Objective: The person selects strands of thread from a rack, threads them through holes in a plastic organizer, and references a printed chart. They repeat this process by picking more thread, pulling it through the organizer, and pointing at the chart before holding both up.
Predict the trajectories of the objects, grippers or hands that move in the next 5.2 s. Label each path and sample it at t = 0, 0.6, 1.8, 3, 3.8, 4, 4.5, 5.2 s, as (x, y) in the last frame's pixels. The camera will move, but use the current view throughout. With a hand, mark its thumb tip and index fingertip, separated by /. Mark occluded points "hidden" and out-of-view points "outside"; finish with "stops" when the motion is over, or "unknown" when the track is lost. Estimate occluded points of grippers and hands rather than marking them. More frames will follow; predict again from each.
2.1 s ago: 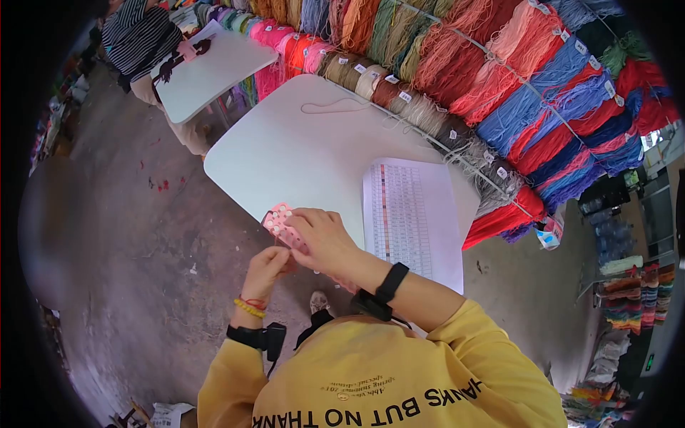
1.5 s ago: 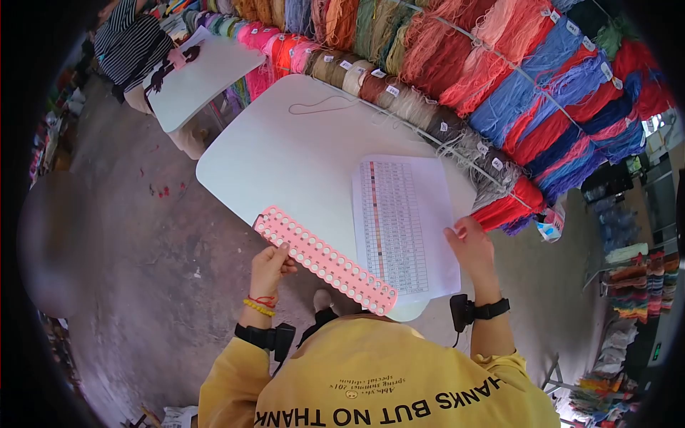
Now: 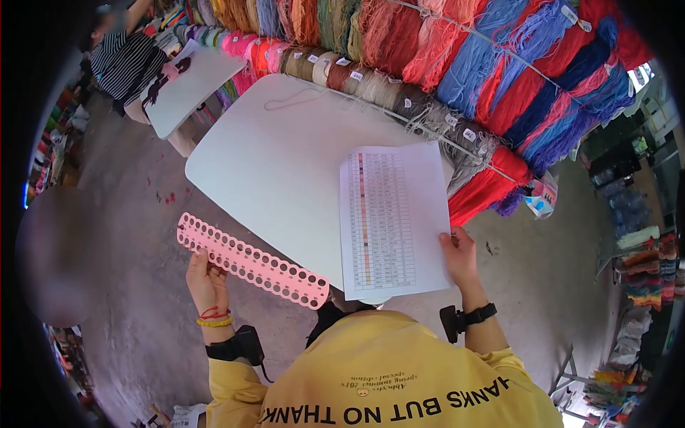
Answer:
pink plastic thread organizer: (252, 264) (270, 274) (236, 219) (270, 206) (273, 209) (272, 210) (274, 210) (281, 212)
printed paper color chart: (395, 221) (410, 219) (389, 205) (391, 212) (394, 207) stops
left hand: (201, 250)/(207, 244) (217, 248)/(226, 242) (203, 181)/(210, 179) (243, 171)/(248, 170) (246, 175)/(249, 176) (245, 174)/(249, 176) (246, 174)/(249, 177) (250, 171)/(254, 178)
right hand: (442, 235)/(441, 234) (460, 236)/(458, 235) (430, 233)/(428, 231) (424, 231)/(427, 227) (361, 221)/(367, 199) stops

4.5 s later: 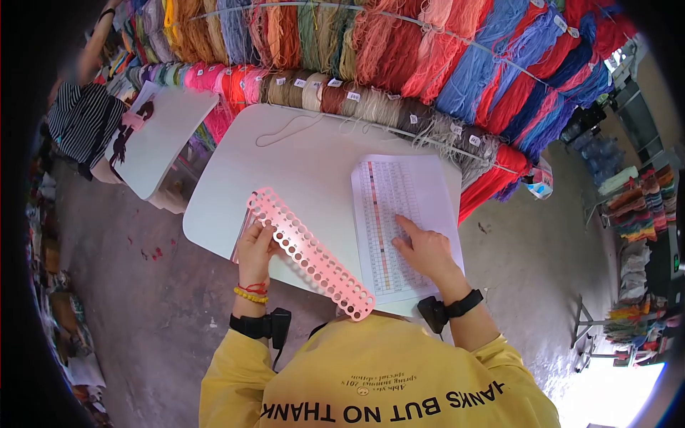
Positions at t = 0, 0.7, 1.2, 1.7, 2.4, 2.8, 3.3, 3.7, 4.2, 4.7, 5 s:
salmon thread strands: (240, 235) (243, 235) (254, 233) stops
left hand: (269, 225)/(274, 228) (272, 221)/(275, 226) (277, 245)/(277, 252) (272, 239)/(273, 234) (262, 227)/(274, 217) stops
right hand: (398, 242)/(401, 219) (401, 244)/(404, 219) (402, 244)/(404, 219) (428, 221)/(420, 198) outside outside outside outside outside outside outside

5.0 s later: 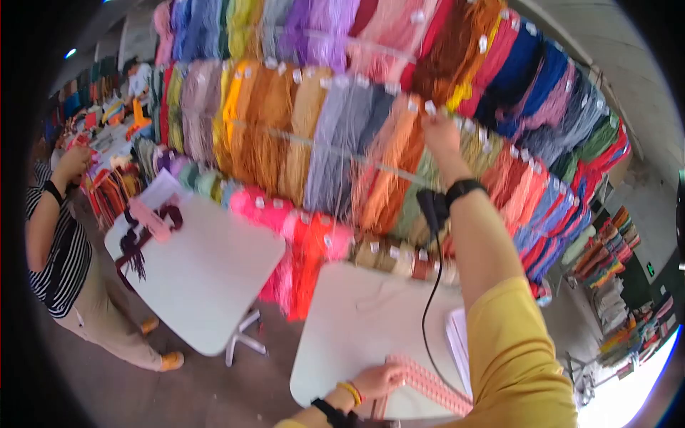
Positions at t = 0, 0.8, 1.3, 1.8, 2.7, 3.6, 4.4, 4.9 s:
light orange thread strands: (421, 126) (523, 329) (530, 330) (510, 335) (484, 362) (482, 364) (484, 366) (488, 365)
left hand: (402, 380)/(406, 370) (408, 386)/(410, 375) (430, 396)/(425, 389) (430, 398)/(417, 390) (421, 388)/(420, 388) (424, 386)/(418, 379) (430, 395)/(431, 394) (440, 394)/(432, 385)
right hand: (423, 117)/(426, 121) (552, 334)/(550, 335) (544, 334)/(542, 331) (507, 344)/(503, 343) (434, 379)/(431, 376) (433, 381)/(432, 378) (436, 387)/(436, 382) (447, 389)/(448, 385)

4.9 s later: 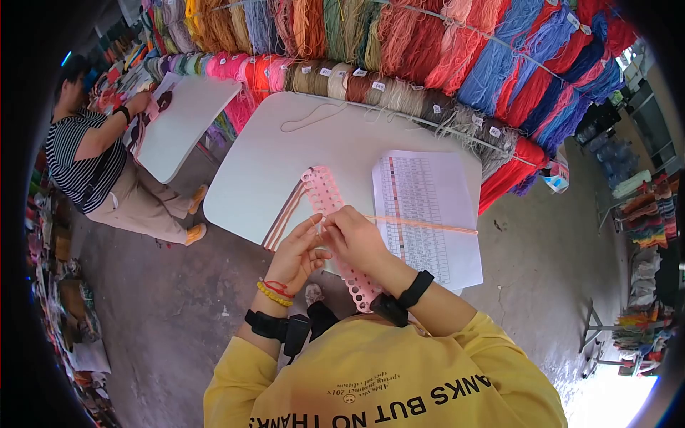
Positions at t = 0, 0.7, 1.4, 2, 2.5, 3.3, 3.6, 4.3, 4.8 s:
pink plastic thread organizer: (339, 239) (342, 240) (342, 241) (337, 236) (336, 237) (341, 238) (343, 238) (353, 241) (369, 239)
salmon thread strands: (286, 217) (286, 217) (286, 217) (286, 217) (286, 217) (286, 217) (286, 217) (297, 219) (314, 219)
light orange thread strands: (412, 223) (408, 227) (406, 224) (398, 224) (303, 231) (310, 228) (293, 226) (295, 231) (311, 228)
left hand: (311, 229)/(321, 220) (315, 233)/(329, 230) (320, 239)/(330, 233) (311, 241)/(322, 236) (216, 240)/(220, 254) (299, 232)/(298, 226) (282, 232)/(283, 229) (345, 243)/(343, 230) (363, 240)/(364, 229)
right hand: (331, 230)/(332, 224) (357, 250)/(360, 238) (349, 280)/(342, 234) (347, 280)/(344, 237) (348, 278)/(344, 236) (355, 273)/(353, 235) (354, 272)/(356, 233) (408, 250)/(412, 227) (408, 251)/(417, 220)

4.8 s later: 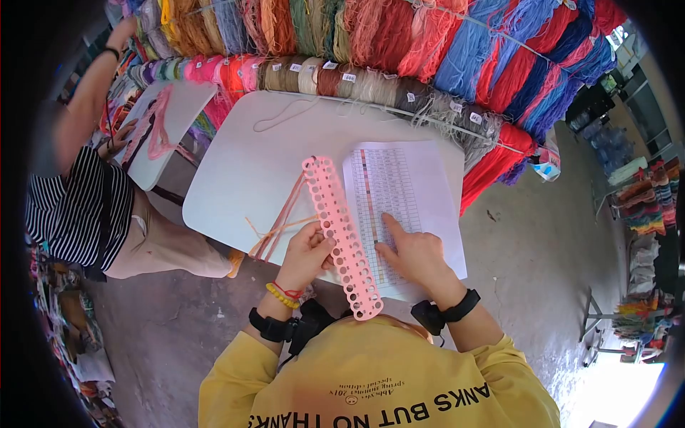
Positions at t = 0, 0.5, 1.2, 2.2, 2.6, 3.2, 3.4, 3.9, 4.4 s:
salmon thread strands: (281, 219) (288, 220) (292, 209) stops
left hand: (332, 239)/(334, 228) (334, 239)/(327, 224) (260, 201)/(259, 194) (224, 87)/(226, 87) (215, 89)/(217, 91) (197, 79)/(197, 78) (192, 74)/(192, 74) stops
right hand: (382, 249)/(391, 215) (384, 249)/(396, 213) (382, 244)/(392, 212) (382, 228)/(393, 216) (383, 226)/(395, 215) (391, 224)/(403, 215) (388, 223)/(401, 214) (393, 227)/(403, 217) (388, 223)/(399, 214)

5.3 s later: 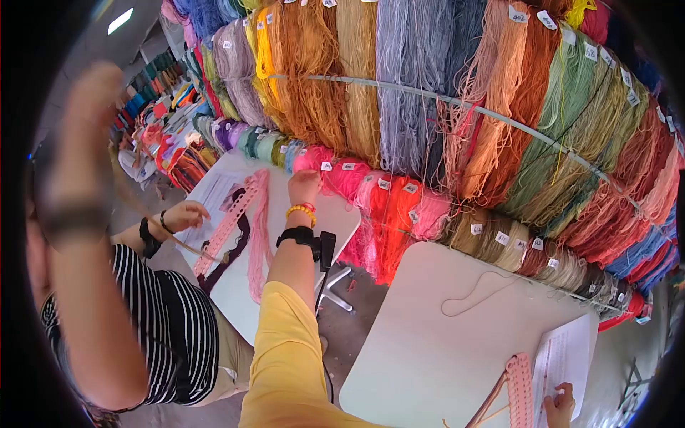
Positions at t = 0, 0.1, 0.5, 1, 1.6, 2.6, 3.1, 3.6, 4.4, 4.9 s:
bright pink thread strands: hidden hidden (314, 179) (316, 181) (310, 186) outside (595, 400) outside (587, 400) (567, 398)
left hand: (317, 173)/(317, 172) (317, 173)/(316, 172) (313, 175)/(314, 176) (313, 181)/(314, 178) (314, 187)/(317, 188) outside outside outside/(561, 427) outside/(545, 424) outside/(522, 425)
right hand: (549, 398)/(556, 389) (549, 398)/(557, 389) (549, 398)/(557, 388) (551, 402)/(559, 392) (548, 405)/(559, 392) (591, 424)/(587, 424) unknown

